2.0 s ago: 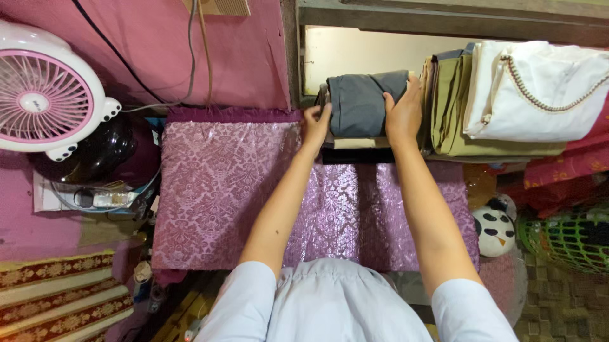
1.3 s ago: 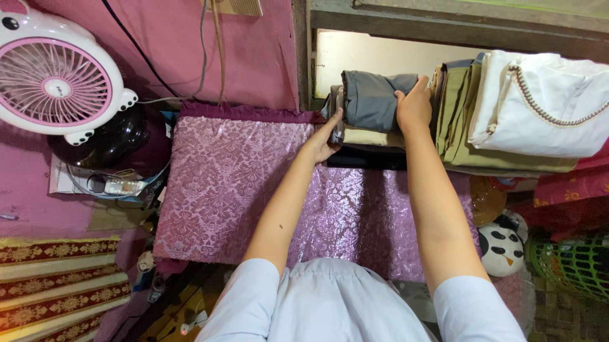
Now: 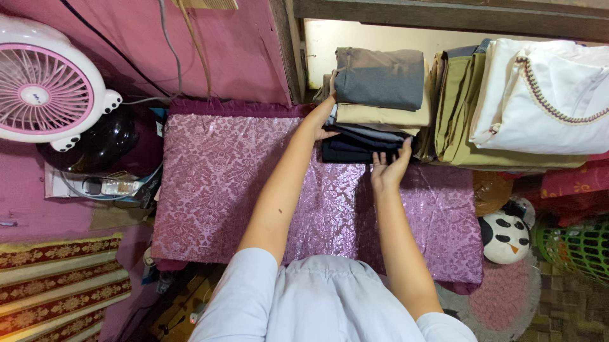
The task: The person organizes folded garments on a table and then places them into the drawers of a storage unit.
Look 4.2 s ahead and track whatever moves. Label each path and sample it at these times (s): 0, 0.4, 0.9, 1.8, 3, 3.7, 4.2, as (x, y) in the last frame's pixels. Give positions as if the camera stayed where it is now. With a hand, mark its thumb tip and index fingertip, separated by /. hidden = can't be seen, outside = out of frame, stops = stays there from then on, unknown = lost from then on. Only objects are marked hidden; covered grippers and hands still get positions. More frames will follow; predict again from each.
grey and cream folded clothes stack: (379, 85) (378, 95) (381, 98) (291, 198) (271, 208) (273, 205) (271, 213)
navy and blue folded clothes stack: (354, 147) (354, 147) (354, 147) (354, 147) (361, 120) (368, 176) (474, 210)
left hand: (338, 89)/(344, 105) (334, 82)/(342, 101) (357, 104)/(318, 96) (262, 212)/(263, 202) (297, 204)/(290, 177) (303, 205)/(300, 178) (249, 195)/(228, 172)
right hand: (410, 142)/(401, 148) (413, 145)/(401, 148) (418, 128)/(405, 134) (328, 220)/(328, 221) (379, 139)/(382, 146) (380, 192)/(388, 191) (358, 260)/(354, 265)

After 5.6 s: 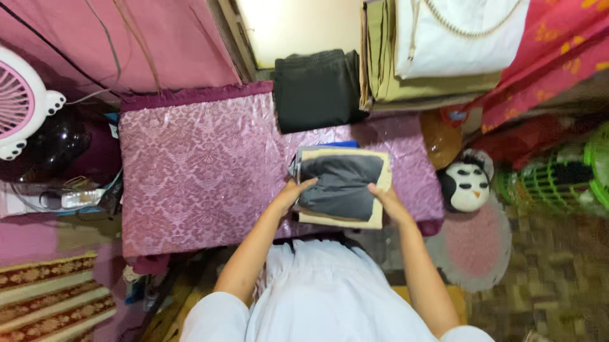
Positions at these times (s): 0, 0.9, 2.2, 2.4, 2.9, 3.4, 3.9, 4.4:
grey and cream folded clothes stack: (341, 187) (376, 179) (391, 210) stops
white top with chain trim: (457, 38) (457, 38) (449, 19) (466, 29) (266, 143) (222, 193) (225, 189) (228, 187)
olive green folded garment: (414, 85) (414, 85) (414, 85) (414, 85) (414, 85) (414, 85) (414, 85) (430, 50)
left hand: (317, 178)/(313, 170) (347, 172)/(334, 168) (384, 100)/(382, 83) (387, 91)/(392, 85) (221, 151)/(233, 133) (207, 189)/(213, 185) (212, 185)/(212, 182) (215, 183)/(211, 183)
right hand: (370, 183)/(371, 172) (406, 174)/(394, 172) (456, 36)/(453, 42) (472, 45)/(466, 33) (273, 161)/(275, 152) (244, 202)/(263, 182) (343, 139)/(347, 148) (429, 68)/(426, 70)

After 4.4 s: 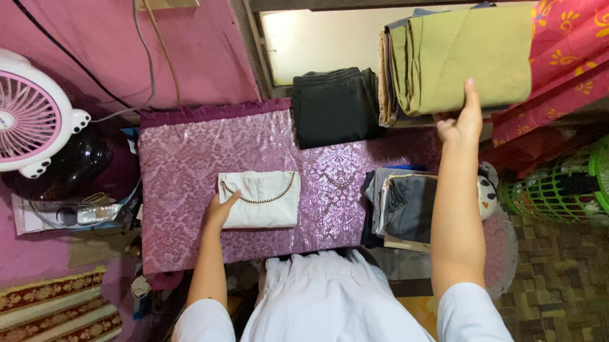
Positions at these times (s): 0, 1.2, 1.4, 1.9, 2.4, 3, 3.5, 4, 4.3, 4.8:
white top with chain trim: (259, 199) (99, 245) (109, 235) (198, 208) (217, 198) (168, 242) (168, 242) (168, 242) (168, 242) (163, 225)
olive green folded garment: (466, 62) (238, 178) (243, 179) (276, 184) (276, 184) (276, 184) (276, 184) (276, 184) (276, 184) (241, 181)
orange folded garment: hidden (428, 96) (428, 96) (428, 96) (428, 96) (453, 69) (249, 177) (242, 197) (240, 197) (222, 211)
left hand: (241, 193)/(235, 193) (95, 247)/(110, 236) (111, 229)/(129, 222) (219, 186)/(227, 185) (209, 183)/(185, 171) (234, 186)/(221, 166) (232, 169)/(242, 160) (235, 191)/(230, 179) (204, 182)/(175, 172) (191, 214)/(183, 212)
right hand: (471, 82)/(463, 83) (246, 181)/(244, 176) (249, 190)/(247, 185) (245, 256)/(242, 257) (467, 107)/(459, 103) (457, 67)/(452, 47) (241, 209)/(249, 189) (254, 215)/(266, 208) (268, 208)/(294, 196) (241, 226)/(247, 219)

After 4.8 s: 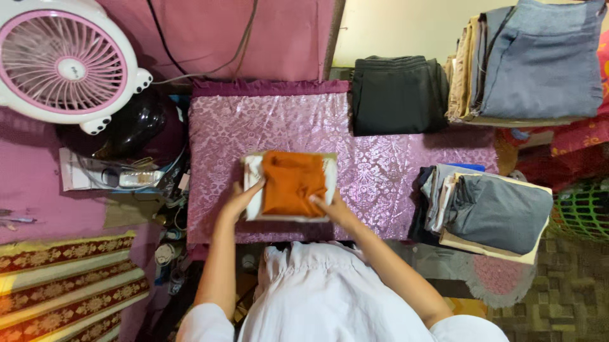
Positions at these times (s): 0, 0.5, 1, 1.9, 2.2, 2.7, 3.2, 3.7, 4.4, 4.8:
white top with chain trim: (255, 187) (329, 195) (329, 195) (329, 195) (329, 195) (247, 201) (255, 203) (286, 210) (285, 194) (285, 194)
olive green folded garment: (309, 157) (334, 178) (334, 178) (334, 178) (334, 178) (282, 158) (282, 159) (286, 158) (309, 179) (309, 179)
orange folded garment: (293, 183) (302, 192) (302, 192) (302, 192) (302, 192) (284, 189) (293, 188) (254, 191) (238, 195) (238, 195)
blue-grey folded trousers stack: (540, 62) (540, 62) (551, 53) (594, 48) (565, 87) (387, 180) (387, 175) (381, 166) (358, 183) (358, 183)
left hand: (260, 184)/(245, 183) (305, 147)/(287, 123) (465, 98)/(435, 100) (439, 109)/(439, 109) (287, 137)/(267, 126) (266, 187)/(235, 183) (274, 189)/(245, 170) (231, 194)/(221, 185) (310, 174)/(315, 145) (396, 175)/(403, 152)
right hand: (312, 198)/(314, 193) (433, 160)/(424, 152) (551, 86)/(526, 96) (588, 82)/(567, 75) (560, 132)/(534, 116) (396, 206)/(387, 199) (394, 201)/(384, 193) (388, 198)/(373, 188) (401, 212)/(396, 216) (533, 94)/(520, 100)

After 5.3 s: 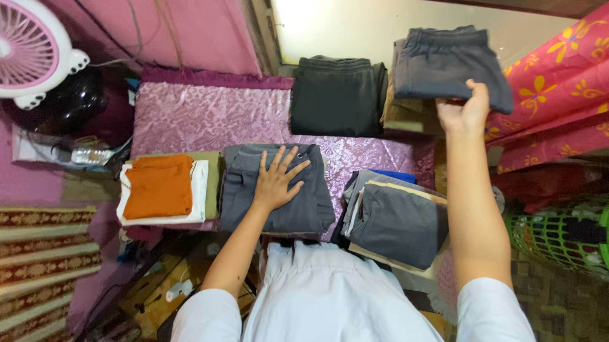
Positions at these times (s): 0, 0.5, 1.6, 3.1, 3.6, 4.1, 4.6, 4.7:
dark grey elastic-waist trousers stack: (449, 68) (447, 86) (450, 77) (266, 194) (261, 196) stops
white jacket with blue trim: hidden hidden hidden (430, 98) (430, 98) (436, 82) (302, 78) (236, 89)
left hand: (302, 182)/(308, 161) (303, 183)/(308, 162) (301, 180)/(306, 160) (236, 179)/(215, 156) (298, 168)/(296, 143) (296, 164)/(291, 139) (114, 194)/(80, 184) (107, 202)/(82, 200)
right hand: (471, 80)/(466, 75) (457, 109)/(456, 117) (456, 98)/(451, 110) (258, 238)/(251, 237) (440, 113)/(440, 116) (447, 93)/(441, 87) (359, 88)/(353, 73) (304, 100)/(297, 80)

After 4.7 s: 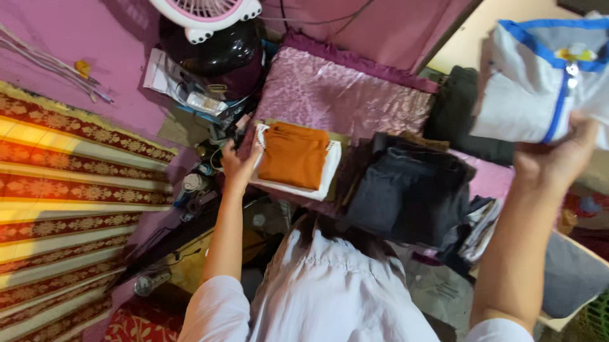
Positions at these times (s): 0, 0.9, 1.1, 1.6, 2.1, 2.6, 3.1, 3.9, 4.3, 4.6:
white top with chain trim: (329, 169) (307, 175) (301, 177) (171, 150) (299, 181) (309, 189) (346, 169) stops
orange folded garment: (293, 156) (305, 142) (297, 140) (153, 116) (292, 138) (309, 152) stops
white jacket with blue trim: (547, 84) (358, 125) (350, 120) (280, 154) (321, 164) (321, 164) hidden hidden hidden hidden
khaki folded trousers: (574, 135) (574, 135) (574, 135) (574, 135) (574, 135) (574, 135) (574, 135) (574, 135) outside outside
left hand: (262, 148)/(233, 138) (289, 153)/(289, 150) (279, 152)/(286, 148) (141, 139)/(154, 128) (265, 154)/(277, 149) (290, 163)/(292, 153) (266, 158)/(227, 138) (478, 153)/(471, 149) (482, 150)/(481, 147) (483, 149)/(481, 146)
right hand: (577, 113)/(565, 89) (389, 148)/(384, 138) (383, 141)/(378, 129) (315, 167)/(312, 162) (316, 187)/(306, 189) (311, 205)/(313, 217) (284, 178)/(291, 148) (594, 171)/(574, 180) outside outside

